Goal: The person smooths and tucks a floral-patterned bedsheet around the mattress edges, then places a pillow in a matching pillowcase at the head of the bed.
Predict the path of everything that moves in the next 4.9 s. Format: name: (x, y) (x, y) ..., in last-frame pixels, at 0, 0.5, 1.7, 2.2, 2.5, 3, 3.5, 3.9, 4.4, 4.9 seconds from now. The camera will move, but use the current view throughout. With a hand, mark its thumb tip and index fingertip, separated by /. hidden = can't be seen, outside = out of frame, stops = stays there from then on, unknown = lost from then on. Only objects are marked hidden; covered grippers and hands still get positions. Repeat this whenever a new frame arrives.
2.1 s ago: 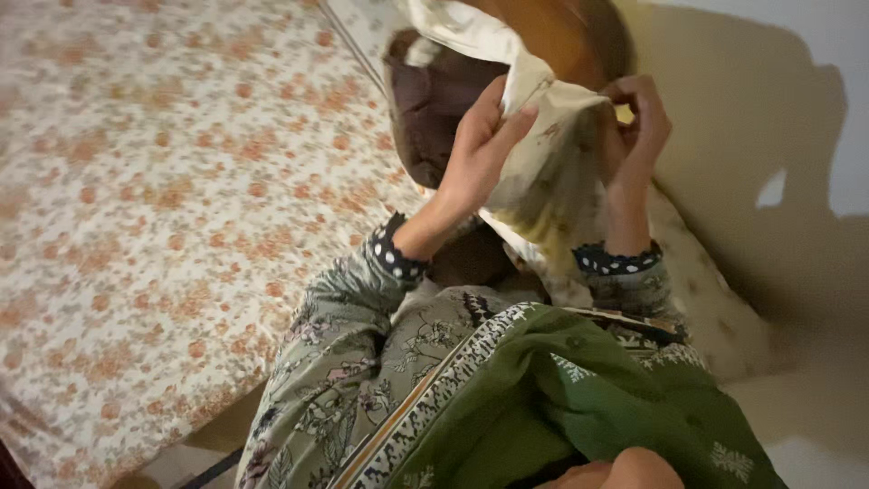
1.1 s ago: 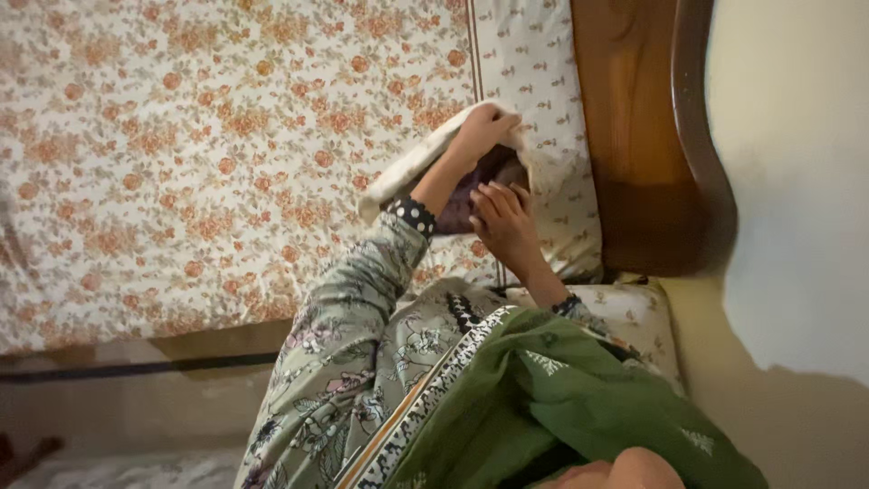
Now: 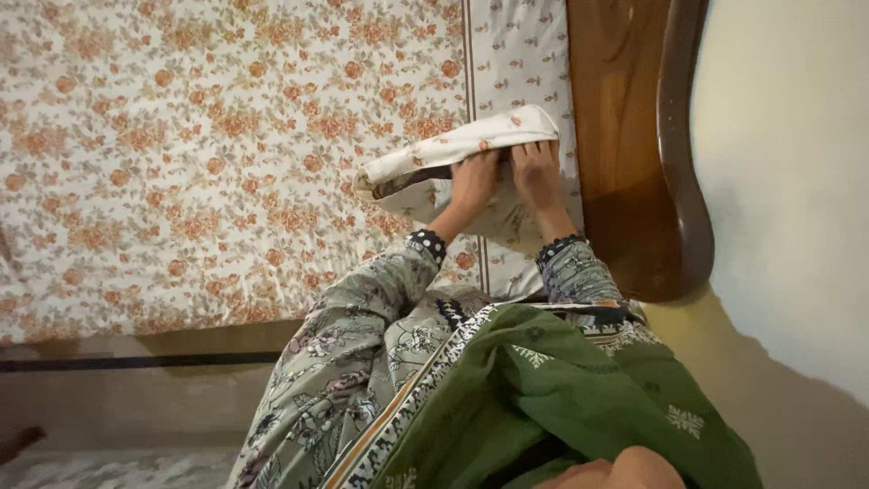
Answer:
pillow in a white flower-print pillowcase: (464, 170) (473, 165) (516, 163) (535, 172) (530, 175) (510, 173) (489, 169) (487, 178) (545, 35) (488, 123)
left hand: (491, 167)/(496, 144) (479, 140)/(472, 133) (464, 130)/(437, 103) (480, 116)/(473, 109) (482, 123)/(480, 113) (442, 111)/(448, 106) (412, 111)/(417, 104) (403, 107)/(408, 99) (400, 37)/(411, 12) (431, 241)/(428, 243)
right hand: (514, 156)/(517, 134) (519, 178)/(531, 145) (602, 107)/(600, 102) (506, 159)/(506, 145) (487, 149)/(484, 134) (581, 148)/(601, 125) (577, 117)/(588, 119) (561, 127)/(564, 131) (702, 36)/(702, 34) (543, 218)/(550, 227)

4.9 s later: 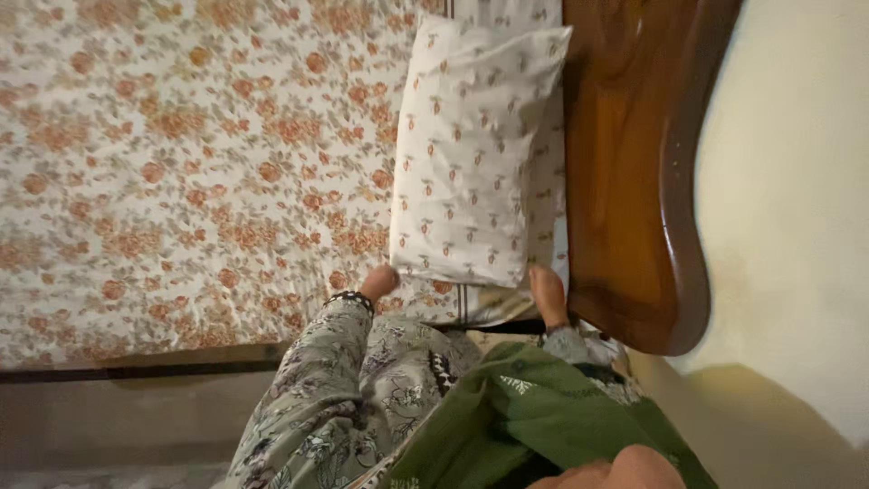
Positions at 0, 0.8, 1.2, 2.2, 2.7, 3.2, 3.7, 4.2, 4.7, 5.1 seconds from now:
pillow in a white flower-print pillowcase: (471, 152) (475, 143) (492, 149) (581, 200) (578, 180) (559, 188) (544, 184) (545, 180) (541, 192) (538, 198)
left hand: (404, 282)/(401, 282) (423, 228)/(399, 206) (442, 222)/(435, 220) (596, 105)/(609, 95) (544, 247)/(529, 211) (534, 263)/(521, 267) (516, 259)/(508, 261) (533, 258)/(532, 230) (510, 269)/(498, 246) (504, 270)/(492, 268)
right hand: (529, 264)/(536, 274) (495, 213)/(520, 201) (523, 212)/(543, 202) (596, 271)/(625, 247) (585, 237)/(611, 211) (593, 161)/(587, 134) (607, 168)/(608, 145) (565, 259)/(570, 237) (577, 287)/(584, 267) (577, 280)/(576, 255)

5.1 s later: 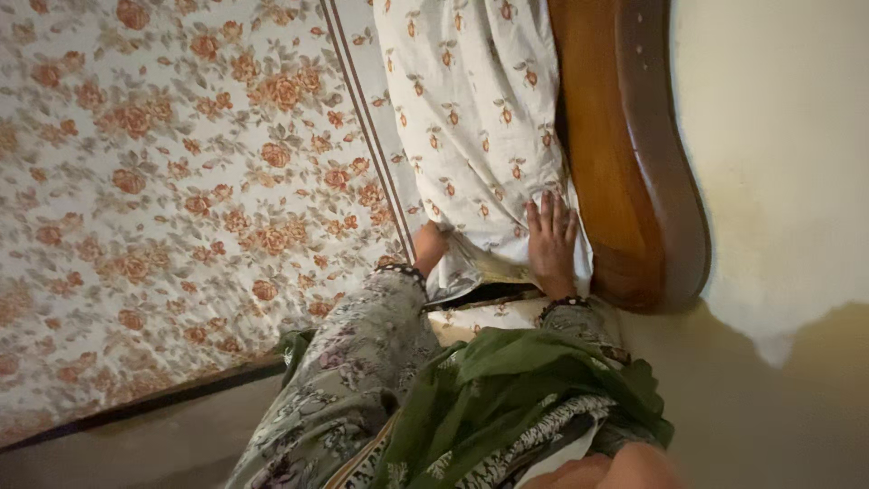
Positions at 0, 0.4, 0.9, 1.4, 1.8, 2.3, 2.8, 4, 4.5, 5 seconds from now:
pillow in a white flower-print pillowcase: (475, 133) (467, 133) (457, 116) (407, 108) (389, 111) (407, 109) (427, 122) (449, 132) (455, 146) (464, 167)
left hand: (455, 232)/(442, 232) (418, 259)/(404, 253) (418, 138)/(405, 148) (414, 152)/(382, 131) (488, 128)/(470, 103) (340, 188)/(301, 178) (380, 205)/(371, 205) (429, 230)/(435, 202) (442, 295)/(454, 257) (495, 380)/(527, 347)
right hand: (541, 232)/(533, 201) (521, 219)/(524, 202) (483, 86)/(527, 45) (481, 74)/(494, 47) (494, 113)/(511, 87) (443, 189)/(484, 158) (492, 176)/(519, 156) (480, 202)/(481, 169) (542, 306)/(558, 288) outside

